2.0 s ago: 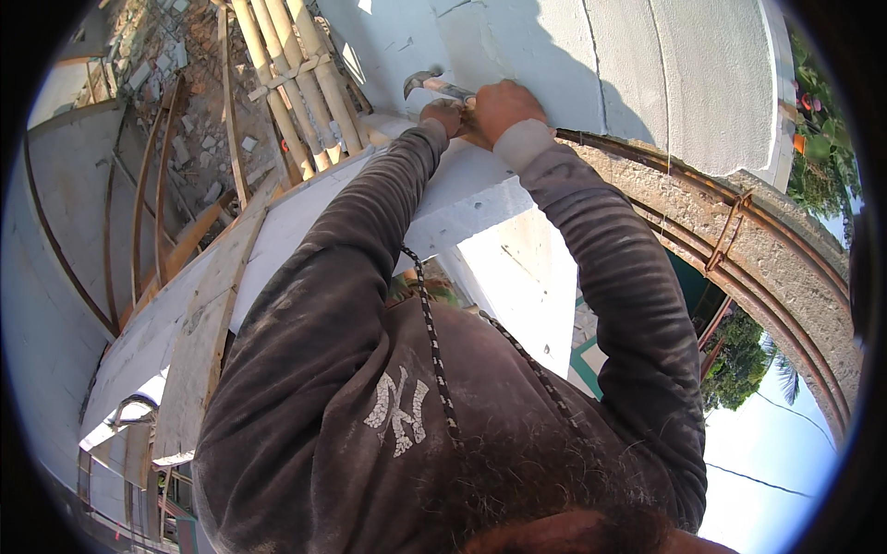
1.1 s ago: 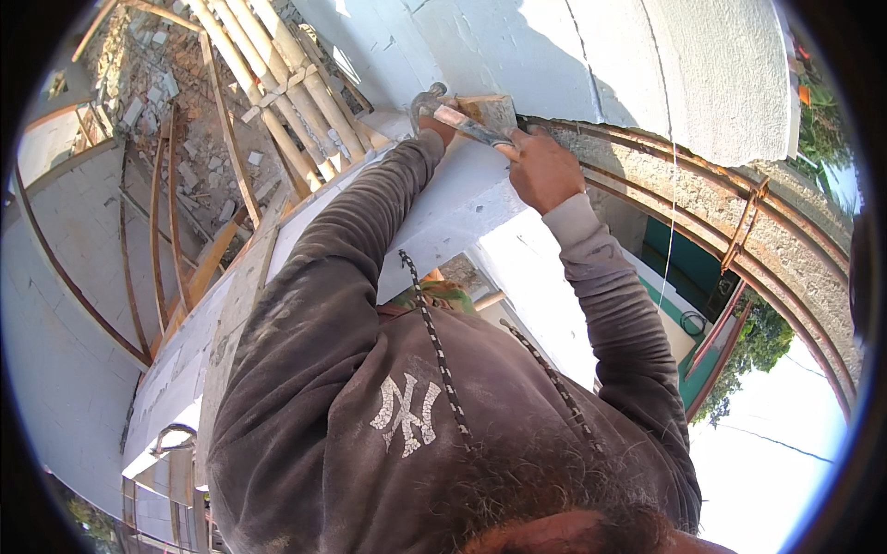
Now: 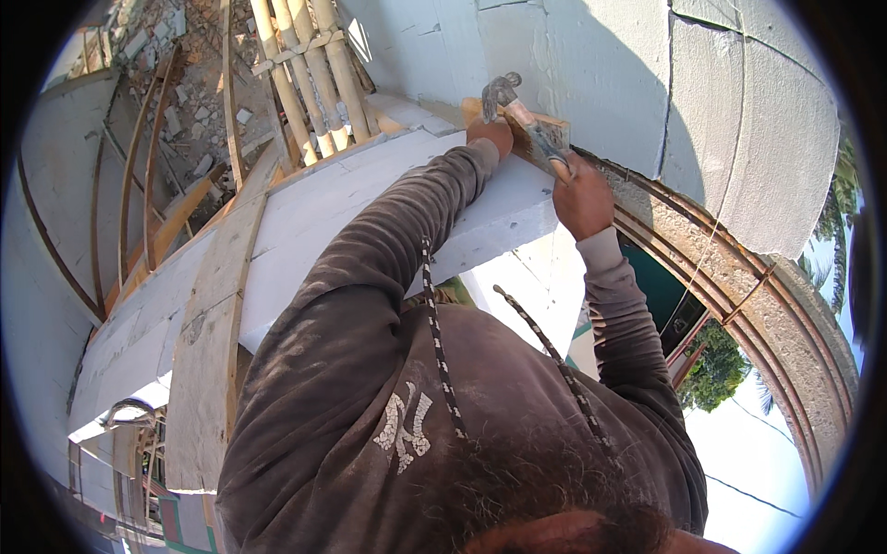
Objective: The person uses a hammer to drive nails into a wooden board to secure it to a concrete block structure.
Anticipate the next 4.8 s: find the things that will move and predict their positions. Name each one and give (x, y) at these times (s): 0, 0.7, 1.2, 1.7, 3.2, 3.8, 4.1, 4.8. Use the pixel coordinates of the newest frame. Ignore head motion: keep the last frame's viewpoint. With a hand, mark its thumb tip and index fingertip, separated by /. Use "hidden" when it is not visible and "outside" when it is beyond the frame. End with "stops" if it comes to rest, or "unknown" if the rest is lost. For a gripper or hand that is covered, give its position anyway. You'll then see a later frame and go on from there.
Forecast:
claw hammer: (527, 122) (516, 112) (529, 102) (527, 105) (500, 127) (509, 129) (516, 126) (491, 135)
wide wooden board: (534, 136) (517, 129) (514, 123) (515, 124) (525, 125) stops
left hand: (499, 133)/(495, 128) (483, 105)/(484, 106) (483, 100)/(481, 102) (488, 99)/(487, 102) (495, 111)/(490, 111) (490, 120)/(482, 113) (494, 114)/(487, 104) (496, 115)/(492, 116)
right hand: (560, 169)/(562, 153) (554, 161)/(553, 148) (564, 162)/(566, 149) (567, 163)/(567, 135) (552, 182)/(534, 143) (559, 182)/(547, 148) (563, 185)/(554, 150) (550, 194)/(545, 152)

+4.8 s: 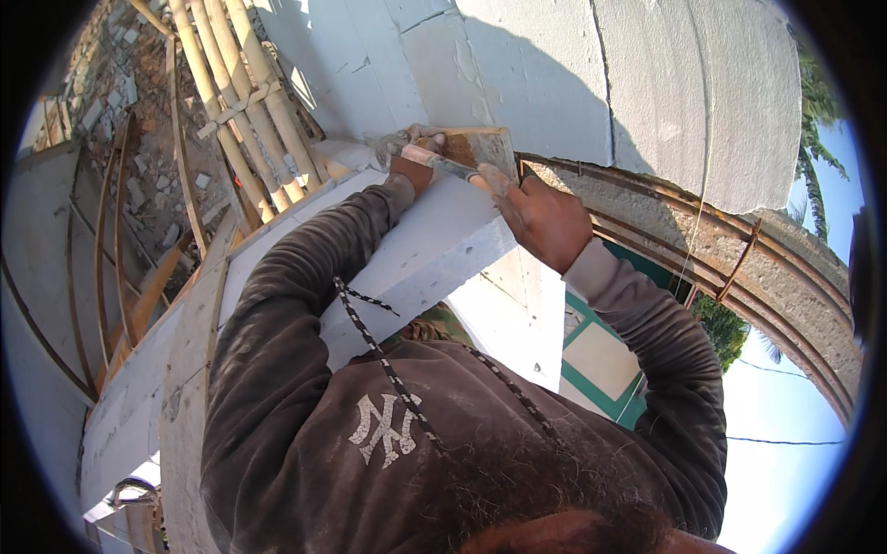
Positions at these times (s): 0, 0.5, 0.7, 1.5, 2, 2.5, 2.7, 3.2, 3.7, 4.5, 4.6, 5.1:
claw hammer: (434, 161) (439, 158) (406, 184) (438, 157) (431, 182) (388, 217) (429, 171) (390, 207) (424, 153) (408, 182) (406, 196) (438, 162)
wide wooden board: (474, 150) (472, 147) (472, 151) (470, 142) (474, 155) (471, 151) (471, 148) (470, 150) (462, 133) (472, 152) (471, 150) (473, 142)
left hand: (442, 141)/(438, 143) (442, 137)/(441, 139) (442, 137)/(441, 137) (441, 140)/(438, 136) (438, 143)/(437, 128) (434, 137)/(435, 127) stops
right hand: (506, 211)/(493, 167) (505, 206)/(491, 172) (500, 217)/(484, 179) (509, 202)/(494, 164) (505, 221)/(490, 182) (493, 234)/(474, 185) (505, 214)/(489, 177) (491, 232)/(475, 190) (505, 196)/(485, 162) (506, 214)/(477, 179) (510, 213)/(482, 180) (506, 208)/(477, 169)

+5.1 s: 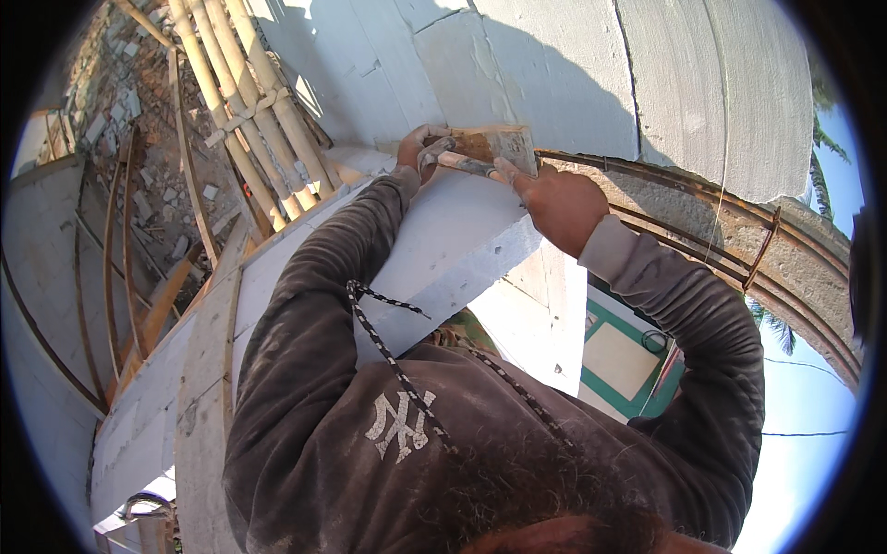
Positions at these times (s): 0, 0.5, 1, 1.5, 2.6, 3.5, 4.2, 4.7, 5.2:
claw hammer: (464, 163) (430, 187) (466, 153) (506, 197) (448, 384) (421, 236) (405, 184) (411, 185) (408, 209)
wide wooden board: (492, 145) (497, 156) (497, 148) (511, 151) stops
left hand: (451, 138)/(451, 133) (452, 145)/(452, 139) (449, 143)/(445, 135) (428, 135)/(427, 126) (488, 128)/(463, 111) (401, 180)/(403, 185) (408, 163)/(410, 161) (426, 168)/(419, 164) (423, 170)/(410, 161)
right hand: (533, 208)/(504, 170) (530, 215)/(493, 183) (532, 193)/(512, 158) (561, 282)/(559, 253) (440, 414)/(434, 417) (406, 252)/(401, 252) (388, 188)/(380, 186) (388, 192)/(382, 193) (388, 215)/(382, 216)

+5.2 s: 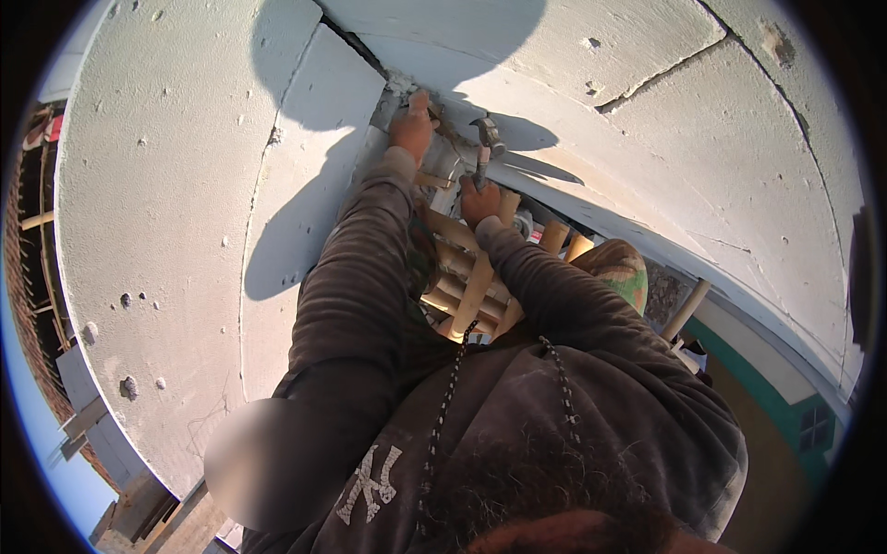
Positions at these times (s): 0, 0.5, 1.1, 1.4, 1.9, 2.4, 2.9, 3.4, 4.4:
claw hammer: (484, 152) (485, 147) (478, 166) (474, 148) (502, 224) (713, 319) hidden hidden hidden
long narrow wooden plank: (427, 114) (428, 120) (425, 152) (428, 141) (449, 214) outside hidden hidden hidden
left hand: (423, 92)/(425, 99) (430, 109)/(434, 119) (428, 162)/(433, 166) (423, 157)/(429, 169) (418, 259)/(422, 258) outside/(299, 547) unknown
right hand: (460, 176)/(463, 183) (467, 178)/(471, 187) (453, 182)/(445, 201) (434, 152)/(426, 161) (470, 231)/(462, 239) (641, 446)/(648, 402) outside/(716, 493) unknown

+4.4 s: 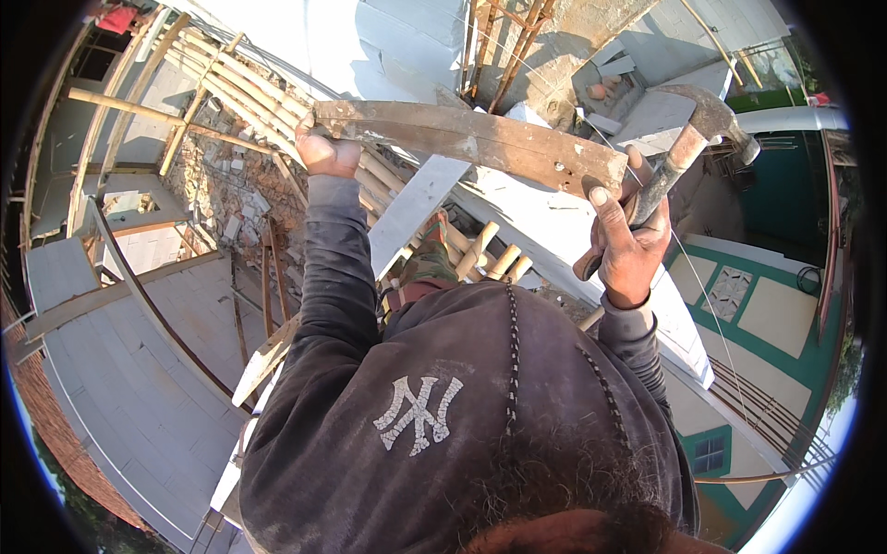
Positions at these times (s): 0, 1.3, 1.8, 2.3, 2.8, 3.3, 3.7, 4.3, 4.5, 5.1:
claw hammer: (679, 159) (487, 101) (572, 242) (558, 252) (555, 244) (564, 221) (541, 190) (525, 164) (526, 148) (492, 95)
long narrow wooden plank: (471, 138) (429, 125) (459, 135) (459, 140) (457, 129) hidden hidden hidden hidden hidden
left hand: (306, 113)/(326, 94) (435, 137)/(432, 121) (454, 144)/(451, 140) (442, 153)/(453, 144) (449, 142)/(456, 135) (438, 139)/(451, 130) (417, 136)/(435, 122) (439, 104)/(442, 116) (440, 100)/(441, 111) (419, 76)/(404, 75)
right hand: (599, 194)/(626, 159) (456, 122)/(471, 97) (575, 262)/(584, 254) (557, 269)/(567, 267) (555, 257)/(568, 255) (585, 238)/(595, 227) (583, 214)/(593, 204) (588, 202)/(596, 191) (603, 226)/(614, 215) (524, 357)/(522, 357)

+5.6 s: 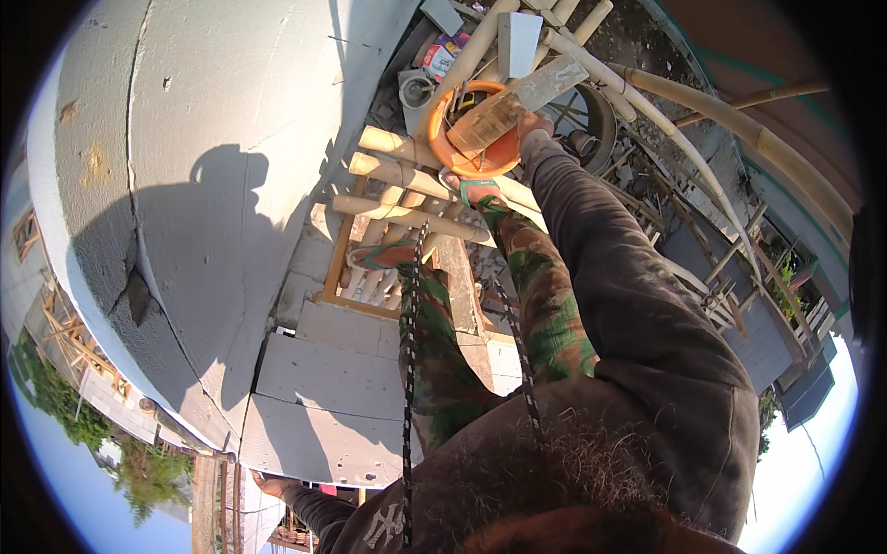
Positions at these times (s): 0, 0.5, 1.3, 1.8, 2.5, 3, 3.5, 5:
short cement-stained wooden plank: (516, 107) (574, 70) (551, 71) (531, 71) stops
yellow and black tape measure: (471, 100) (471, 100) (471, 100) (471, 100) (461, 120) (473, 110) hidden hidden
left hand: (249, 469)/(257, 453) (249, 480)/(257, 463) (240, 484)/(245, 471) (247, 486)/(254, 472) stops
right hand: (514, 103)/(518, 109) (591, 45)/(593, 37) (527, 51)/(531, 26) (472, 119)/(476, 96) (477, 125)/(474, 108) (476, 117)/(480, 115) (475, 118)/(470, 110) (482, 106)/(484, 106)

